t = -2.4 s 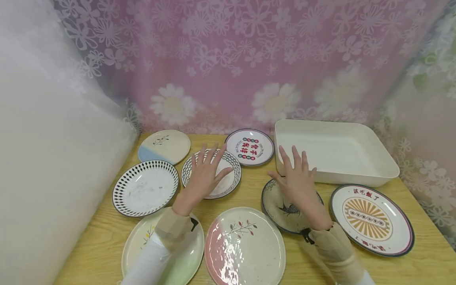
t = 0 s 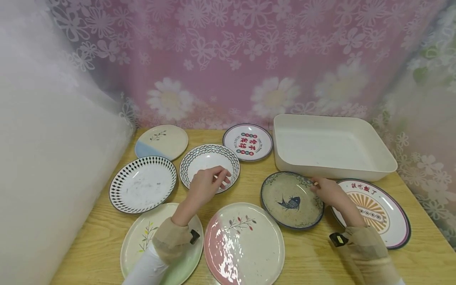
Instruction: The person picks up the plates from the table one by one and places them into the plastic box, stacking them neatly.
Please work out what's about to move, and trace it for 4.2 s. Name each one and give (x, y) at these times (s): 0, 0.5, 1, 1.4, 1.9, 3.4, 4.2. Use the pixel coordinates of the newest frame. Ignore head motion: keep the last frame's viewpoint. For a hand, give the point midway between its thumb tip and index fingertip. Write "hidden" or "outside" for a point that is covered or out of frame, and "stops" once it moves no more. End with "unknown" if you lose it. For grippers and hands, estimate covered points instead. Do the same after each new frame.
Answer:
beige plate with blue fish: (292, 200) (293, 200) (295, 201) (299, 201) (319, 173) (301, 148) (299, 148)
left hand: (234, 174) (235, 177) (236, 180) (250, 167) (278, 155) (285, 151) (285, 151)
right hand: (315, 184) (317, 185) (321, 185) (328, 185) (347, 163) (329, 156) (327, 157)

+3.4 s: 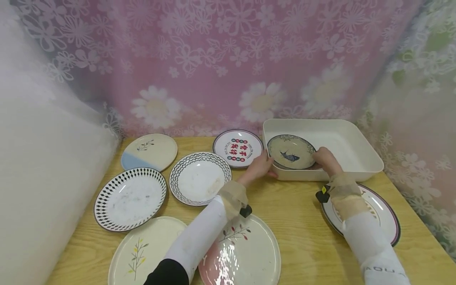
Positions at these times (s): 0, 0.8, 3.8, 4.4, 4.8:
white plate with orange sunburst: (367, 212) (367, 212) hidden (304, 171) (295, 178)
left hand: (276, 155) (276, 155) (272, 150) (278, 151) (269, 165)

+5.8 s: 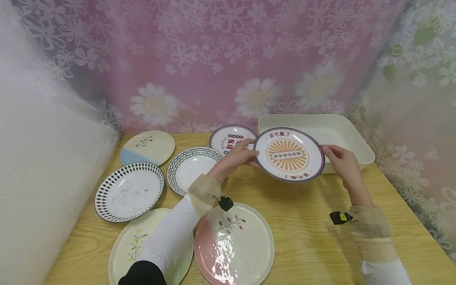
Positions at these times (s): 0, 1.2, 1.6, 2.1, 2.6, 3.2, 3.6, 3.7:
white plate with orange sunburst: (289, 154) (288, 142) (287, 143) (289, 144) stops
left hand: (263, 146) (273, 138) (273, 144) (273, 145) (274, 142) (275, 143) stops
right hand: (326, 147) (322, 162) (321, 162) (322, 162) (321, 161) (320, 157) stops

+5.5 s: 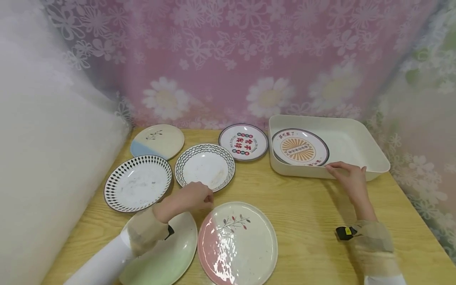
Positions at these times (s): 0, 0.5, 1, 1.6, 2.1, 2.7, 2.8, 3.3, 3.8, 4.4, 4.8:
pink and cream plate with red sprig: (238, 243) (238, 243) (239, 241) (244, 239) (247, 226) (253, 173) (257, 169) (261, 179) (280, 164) (317, 123) (317, 137)
left hand: (218, 205) (220, 212) (221, 207) (224, 208) (226, 202) (226, 168) (229, 166) (234, 170) (252, 151) (284, 146) (285, 151)
right hand: (332, 166) (331, 166) (332, 165) (332, 165) (333, 164) (310, 158) (299, 167) (297, 182) (314, 170) (349, 135) (345, 145)

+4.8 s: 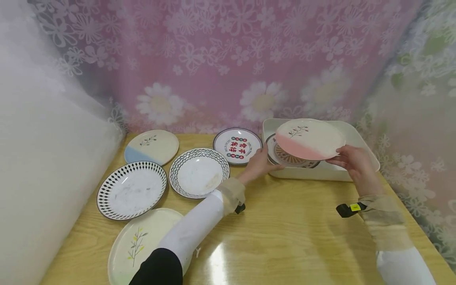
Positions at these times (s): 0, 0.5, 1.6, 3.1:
pink and cream plate with red sprig: (310, 139) (304, 148) (296, 147) (294, 148)
left hand: (279, 154) (279, 154) (279, 154) (237, 138)
right hand: (337, 147) (331, 155) (323, 160) (311, 169)

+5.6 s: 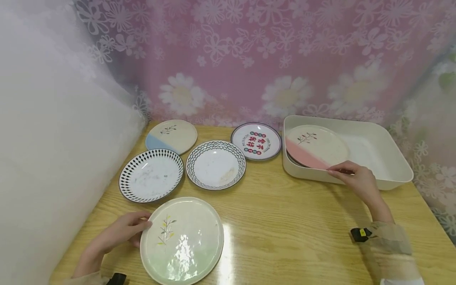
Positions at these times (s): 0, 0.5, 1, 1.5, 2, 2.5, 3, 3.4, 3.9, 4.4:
green and cream plate with yellow sprig: (182, 241) (190, 237) (203, 214) (240, 169) (258, 179) (266, 179) (287, 165) (322, 138) (336, 137) (333, 146)
left hand: (159, 223) (167, 216) (177, 197) (210, 162) (229, 169) (239, 170) (254, 153) (275, 142) (295, 150) (296, 152)
right hand: (334, 172) (333, 171) (339, 162) (305, 161) (296, 183) (303, 184) (325, 173) (359, 152) (370, 150) (365, 159)

